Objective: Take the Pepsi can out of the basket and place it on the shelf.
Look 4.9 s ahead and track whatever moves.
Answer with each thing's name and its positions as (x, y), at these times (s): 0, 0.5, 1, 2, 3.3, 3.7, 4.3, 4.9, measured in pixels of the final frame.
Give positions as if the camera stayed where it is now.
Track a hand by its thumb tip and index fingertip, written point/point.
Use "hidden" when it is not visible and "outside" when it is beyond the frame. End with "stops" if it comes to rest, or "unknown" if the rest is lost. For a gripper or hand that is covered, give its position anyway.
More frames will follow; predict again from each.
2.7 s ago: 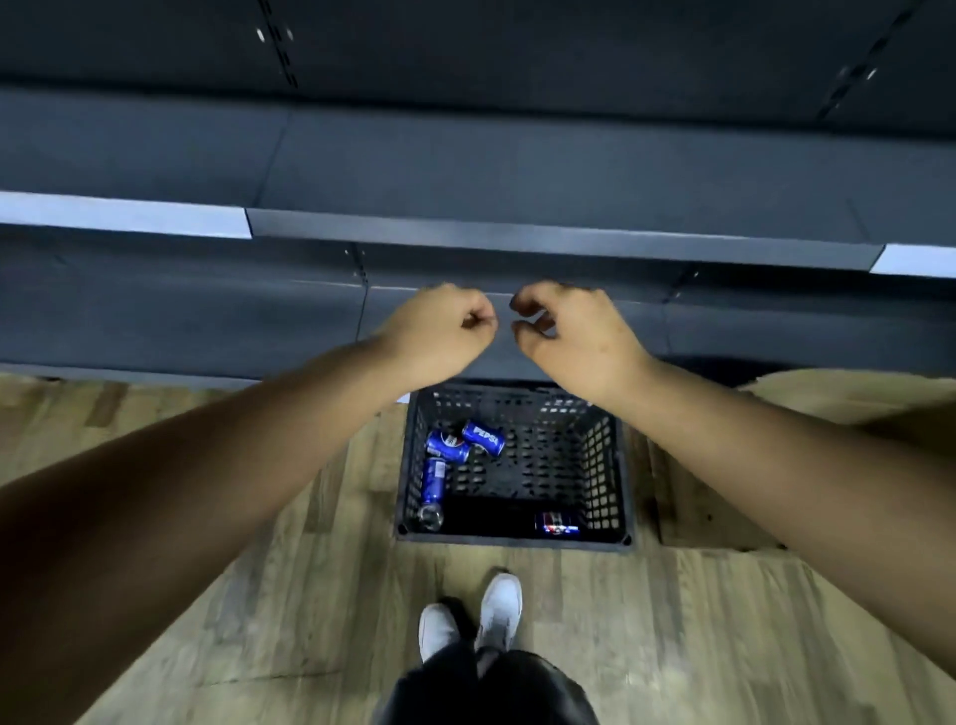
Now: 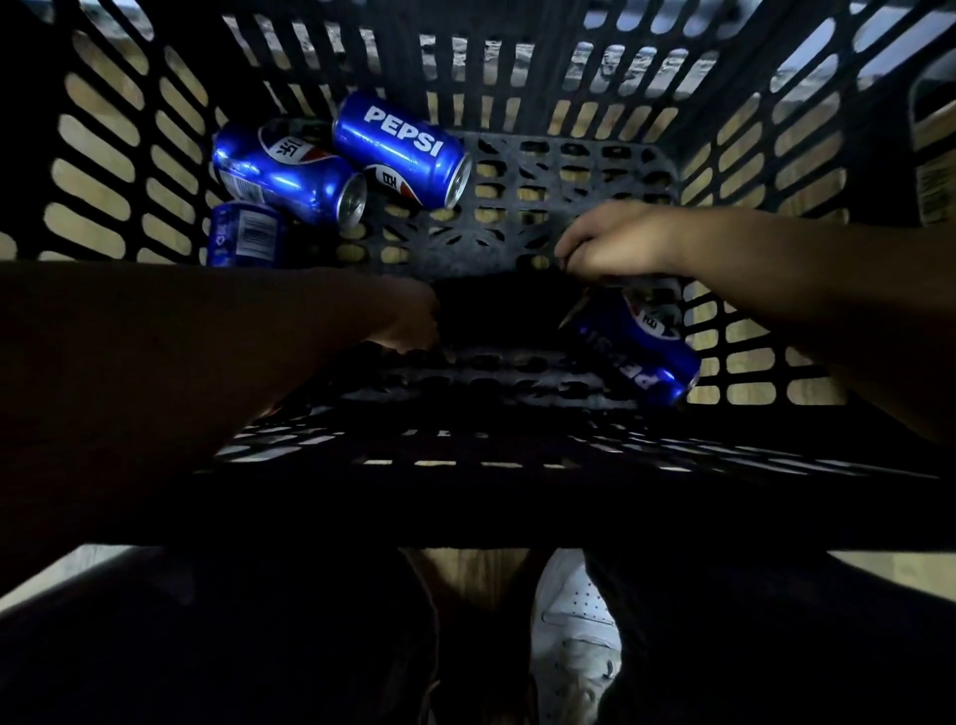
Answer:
blue Pepsi can: (638, 348) (668, 346) hidden hidden hidden hidden hidden hidden
right hand: (574, 264)/(553, 263) (576, 325)/(573, 290) unknown

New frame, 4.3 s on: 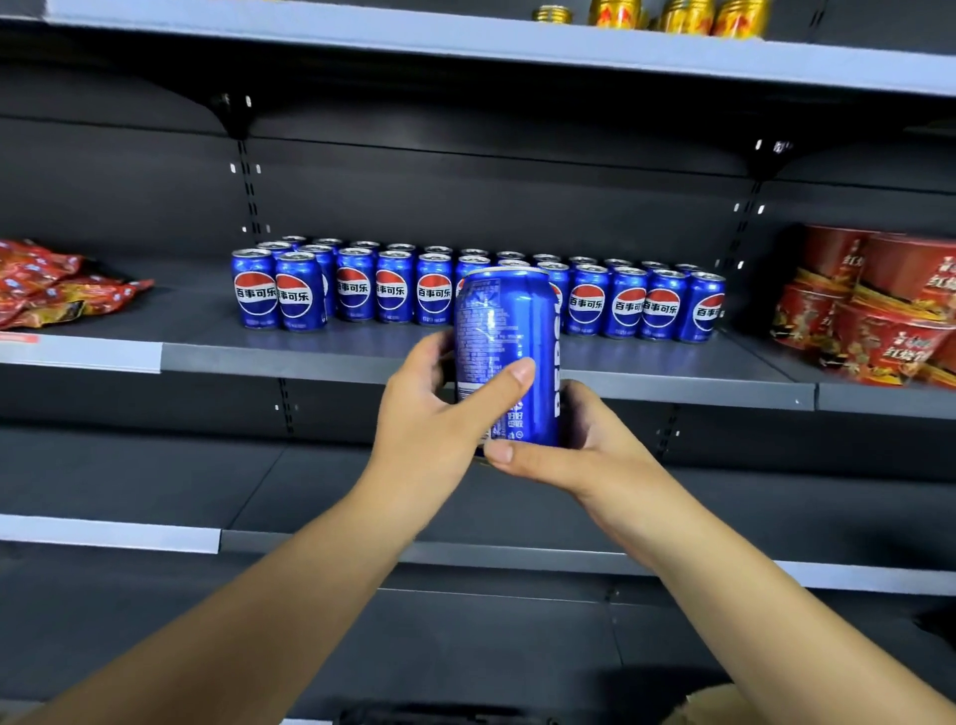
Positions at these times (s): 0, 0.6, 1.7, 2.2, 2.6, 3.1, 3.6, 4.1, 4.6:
blue Pepsi can: (508, 360) (512, 394) (566, 412) (475, 432) (365, 323) (341, 299) (341, 290) (344, 292) (334, 289)
left hand: (538, 371)/(505, 336) (555, 368)/(532, 368) (614, 351)/(566, 348) (500, 394)/(491, 377) (308, 338)/(305, 332) (299, 317)/(299, 319) (313, 312)/(298, 327) (313, 311)/(303, 328) (324, 331)/(326, 326)
right hand: (487, 461)/(501, 396) (474, 459)/(513, 414) (503, 489)/(561, 417) (460, 515)/(455, 439) (339, 370)/(366, 338) (315, 324)/(353, 313) (328, 322)/(360, 301) (335, 322)/(358, 301) (324, 335)/(366, 309)

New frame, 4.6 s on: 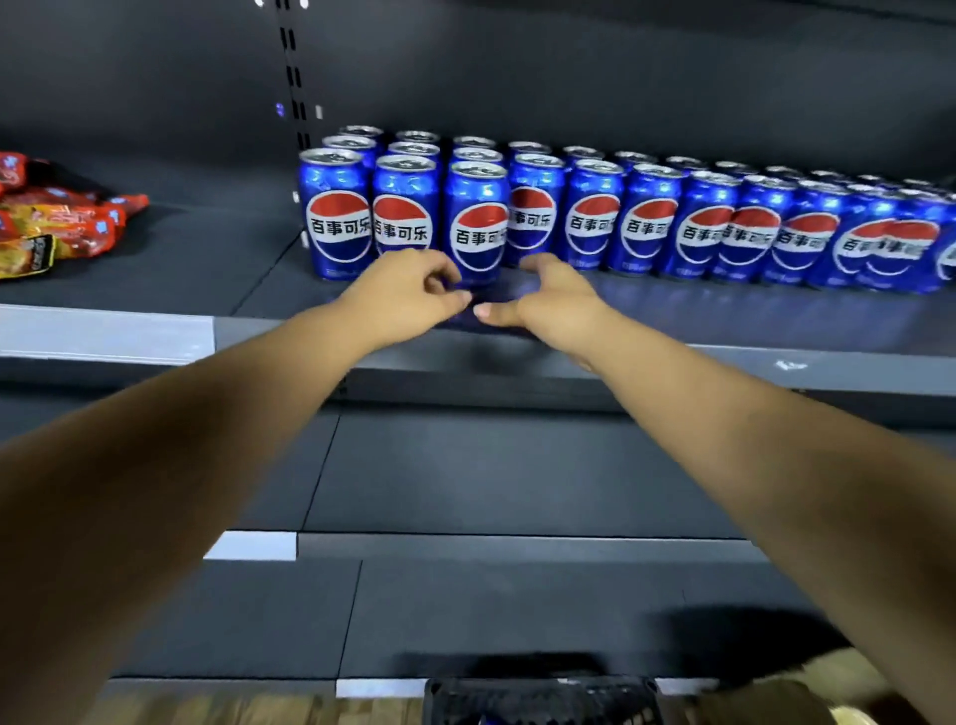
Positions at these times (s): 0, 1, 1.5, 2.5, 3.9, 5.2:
left hand: (467, 295)/(459, 283) (616, 697)/(598, 643) outside outside outside (568, 711)/outside
right hand: (472, 303)/(515, 255) outside/(700, 665) outside outside outside outside/(648, 662)

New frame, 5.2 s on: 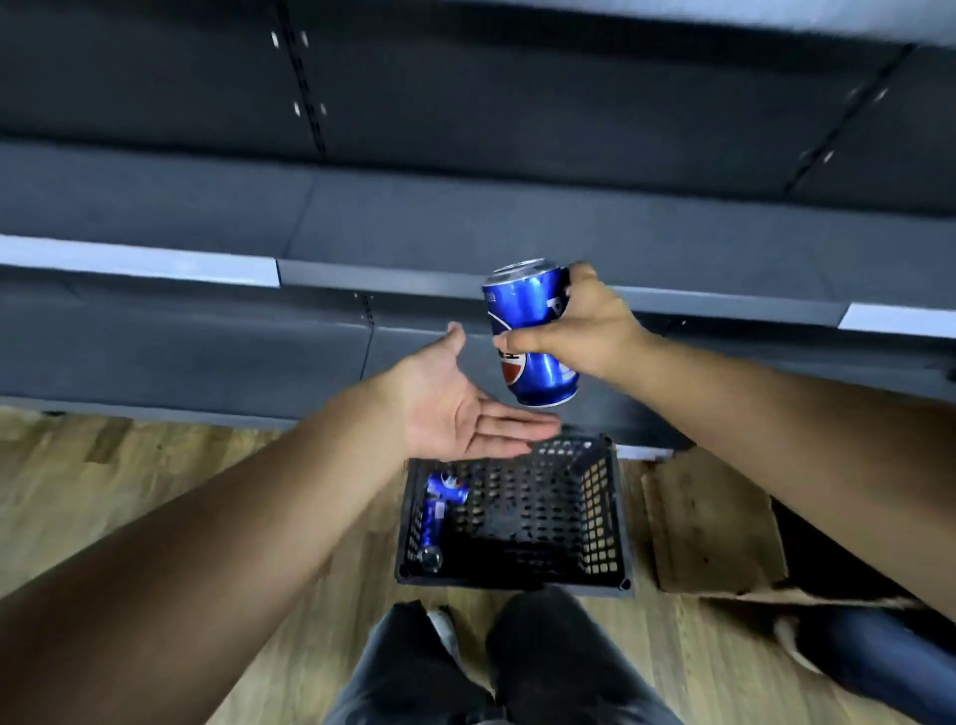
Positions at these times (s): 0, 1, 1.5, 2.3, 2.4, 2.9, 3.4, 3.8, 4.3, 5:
blue Pepsi can: (532, 333) outside outside outside outside outside outside outside outside outside
left hand: (462, 319)/(541, 414) outside outside outside outside outside outside outside outside outside
right hand: (491, 339)/(543, 297) outside (739, 29)/outside outside/(766, 8) outside/(742, 20) (750, 89)/outside unknown

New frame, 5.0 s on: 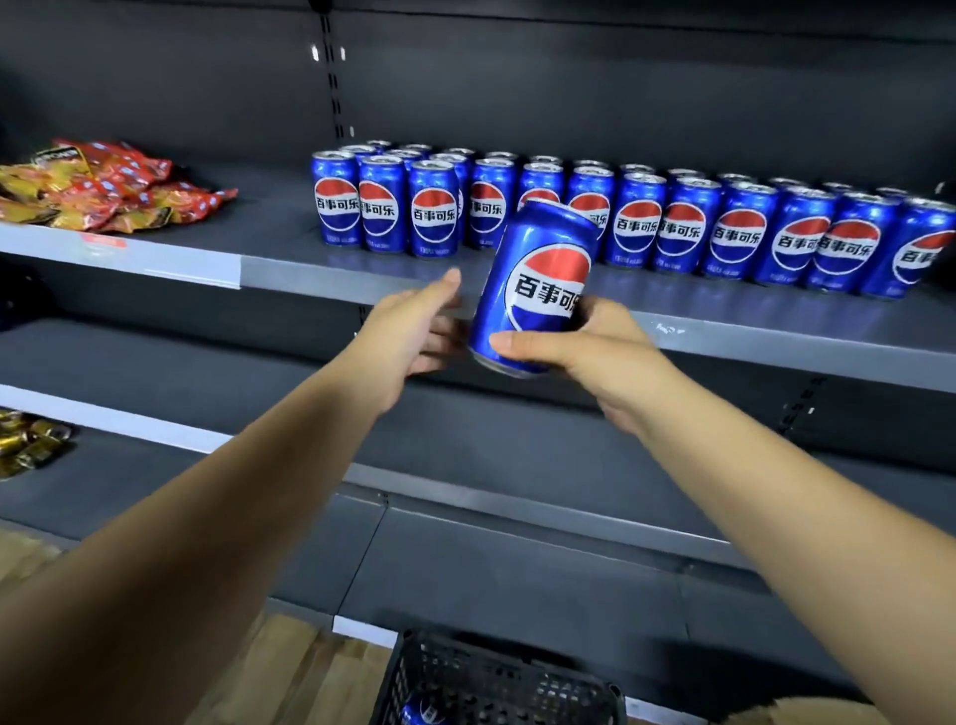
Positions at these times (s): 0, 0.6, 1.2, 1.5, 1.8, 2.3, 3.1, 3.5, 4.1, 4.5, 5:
blue Pepsi can: (535, 288) (484, 221) (486, 224) (492, 219) (497, 219) (500, 220) (486, 231) (486, 231) (486, 231) hidden hidden
left hand: (458, 270)/(472, 303) (371, 238)/(380, 242) (377, 240)/(376, 253) (376, 241)/(377, 252) (379, 240)/(382, 252) (379, 242)/(382, 252) (412, 258)/(417, 269) (445, 361)/(448, 365) (390, 560)/(387, 554) (351, 637)/(350, 633) outside
right hand: (490, 351)/(505, 314) (440, 255)/(495, 240) (456, 257)/(510, 235) (464, 253)/(510, 233) (471, 256)/(507, 239) (479, 253)/(511, 238) (473, 287)/(502, 240) (509, 399)/(507, 347) (451, 582)/(452, 528) (441, 673)/(445, 634) outside

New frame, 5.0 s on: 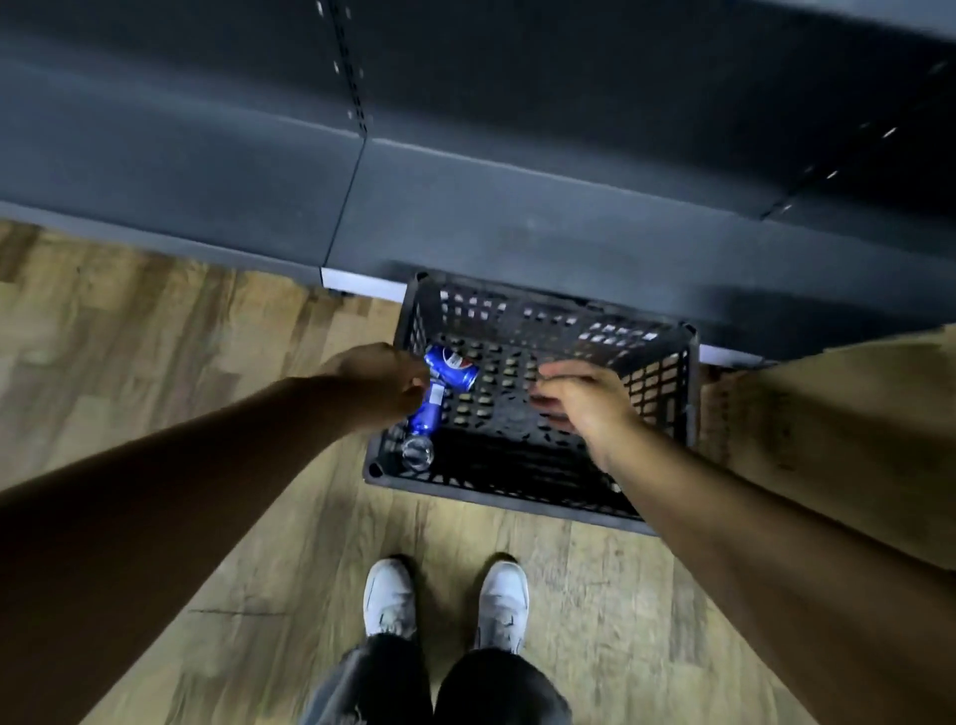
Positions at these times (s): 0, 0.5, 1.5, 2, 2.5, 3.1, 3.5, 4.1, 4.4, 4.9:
blue Pepsi can: (451, 368) (451, 368) (456, 367) (460, 363) (459, 344) (494, 350) (486, 279) hidden hidden hidden
left hand: (420, 374)/(422, 373) (436, 395)/(431, 401) (462, 339)/(471, 337) (454, 340)/(466, 346) (460, 359)/(462, 370) (443, 349)/(447, 355) (441, 301)/(428, 251) unknown
right hand: (538, 391)/(536, 376) (491, 433)/(484, 433) (450, 390)/(471, 366) (455, 373)/(474, 362) (467, 338)/(477, 347) (501, 330)/(526, 344) (508, 229)/(551, 225) unknown

